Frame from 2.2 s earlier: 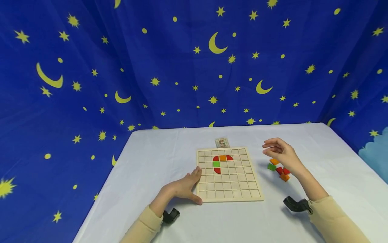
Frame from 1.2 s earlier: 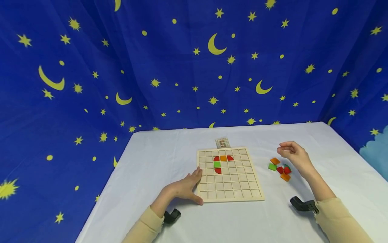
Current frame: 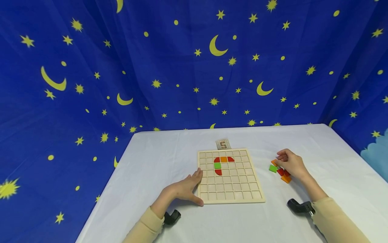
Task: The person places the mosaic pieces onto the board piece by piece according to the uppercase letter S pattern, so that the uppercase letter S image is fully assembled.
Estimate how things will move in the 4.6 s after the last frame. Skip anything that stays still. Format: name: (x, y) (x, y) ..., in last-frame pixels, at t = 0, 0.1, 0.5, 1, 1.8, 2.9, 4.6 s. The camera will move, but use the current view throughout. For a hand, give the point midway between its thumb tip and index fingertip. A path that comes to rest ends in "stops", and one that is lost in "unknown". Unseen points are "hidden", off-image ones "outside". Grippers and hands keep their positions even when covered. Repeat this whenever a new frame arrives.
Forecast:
orange square tile: (275, 163) (275, 163) (276, 162) (278, 161) (267, 146) (232, 157) (225, 172)
right hand: (275, 159) (275, 159) (274, 158) (276, 159) (267, 144) (231, 155) (222, 170)

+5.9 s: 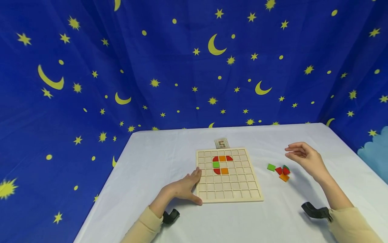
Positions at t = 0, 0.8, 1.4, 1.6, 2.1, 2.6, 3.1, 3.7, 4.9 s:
dark green quarter-circle tile: (286, 167) (286, 167) (285, 168) (285, 168) (285, 153) (265, 148) (249, 150) (237, 154) (231, 170)
right hand: (286, 151) (288, 165) (284, 167) (284, 166) (285, 152) (265, 147) (249, 149) (238, 153) (228, 169)

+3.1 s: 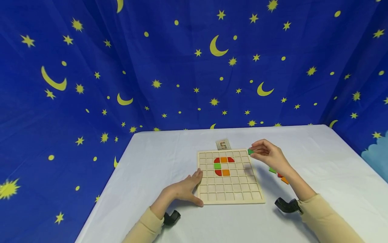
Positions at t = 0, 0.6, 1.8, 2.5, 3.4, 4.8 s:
dark green quarter-circle tile: (250, 152) (239, 156) (232, 172) stops
right hand: (250, 151) (239, 155) (229, 171) (229, 172) (240, 150) (283, 153)

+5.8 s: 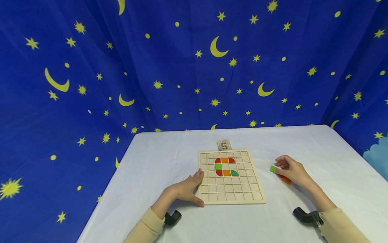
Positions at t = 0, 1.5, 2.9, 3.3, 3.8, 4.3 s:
light green square tile: (273, 169) (252, 160) (236, 178) stops
right hand: (273, 166) (251, 159) (233, 179) (232, 179) (242, 161) (276, 154)

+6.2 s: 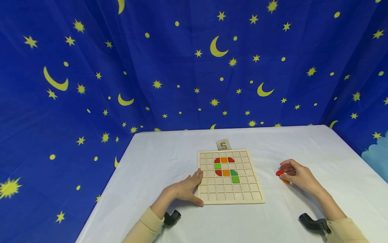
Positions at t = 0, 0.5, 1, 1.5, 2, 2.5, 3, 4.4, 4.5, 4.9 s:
red quarter-circle tile: (280, 173) (280, 173) (281, 173) (280, 173) (280, 173) (278, 173) (281, 163) (240, 182) (238, 185) (237, 186)
right hand: (279, 171) (278, 170) (277, 170) (276, 170) (277, 170) (275, 170) (279, 162) (236, 180) (235, 183) (233, 185)

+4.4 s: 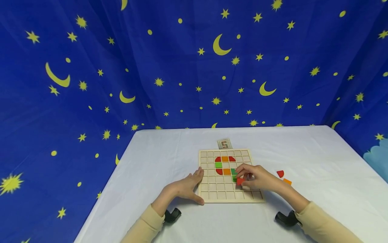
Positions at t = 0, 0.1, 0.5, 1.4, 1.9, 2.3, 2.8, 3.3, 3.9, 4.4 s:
right hand: (237, 179) (236, 182) (234, 184) (233, 185) (233, 177) (246, 161) (282, 160) (288, 168) (287, 174) (284, 179)

